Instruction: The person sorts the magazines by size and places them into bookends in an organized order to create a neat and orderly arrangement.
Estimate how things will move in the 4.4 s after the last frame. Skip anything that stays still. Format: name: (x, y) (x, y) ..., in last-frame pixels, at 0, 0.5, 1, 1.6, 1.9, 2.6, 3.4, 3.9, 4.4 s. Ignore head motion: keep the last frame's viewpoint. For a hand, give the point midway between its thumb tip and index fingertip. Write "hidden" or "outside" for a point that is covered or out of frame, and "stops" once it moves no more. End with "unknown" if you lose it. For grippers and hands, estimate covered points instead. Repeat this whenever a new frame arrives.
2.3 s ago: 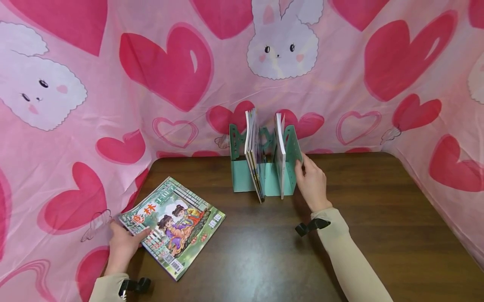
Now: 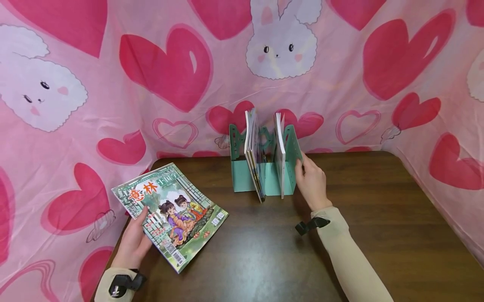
green illustrated magazine: hidden (165, 206) (167, 199) (179, 193) (187, 192) (208, 187) (224, 164) (230, 163) (231, 172)

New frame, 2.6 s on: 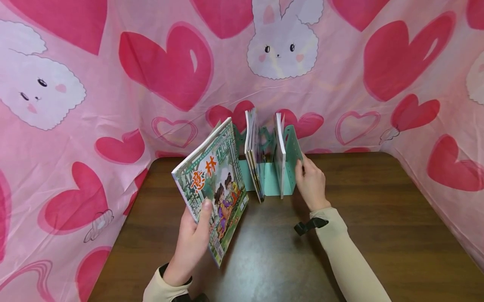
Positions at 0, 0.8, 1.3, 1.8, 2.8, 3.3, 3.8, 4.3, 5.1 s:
green illustrated magazine: (213, 188) (229, 165) (236, 164) (237, 173) (230, 152) (229, 143) (232, 140) (231, 140) (228, 141)
left hand: (207, 192) (227, 172) (233, 172) (234, 194) (231, 170) (231, 161) (233, 158) (230, 157) (227, 161)

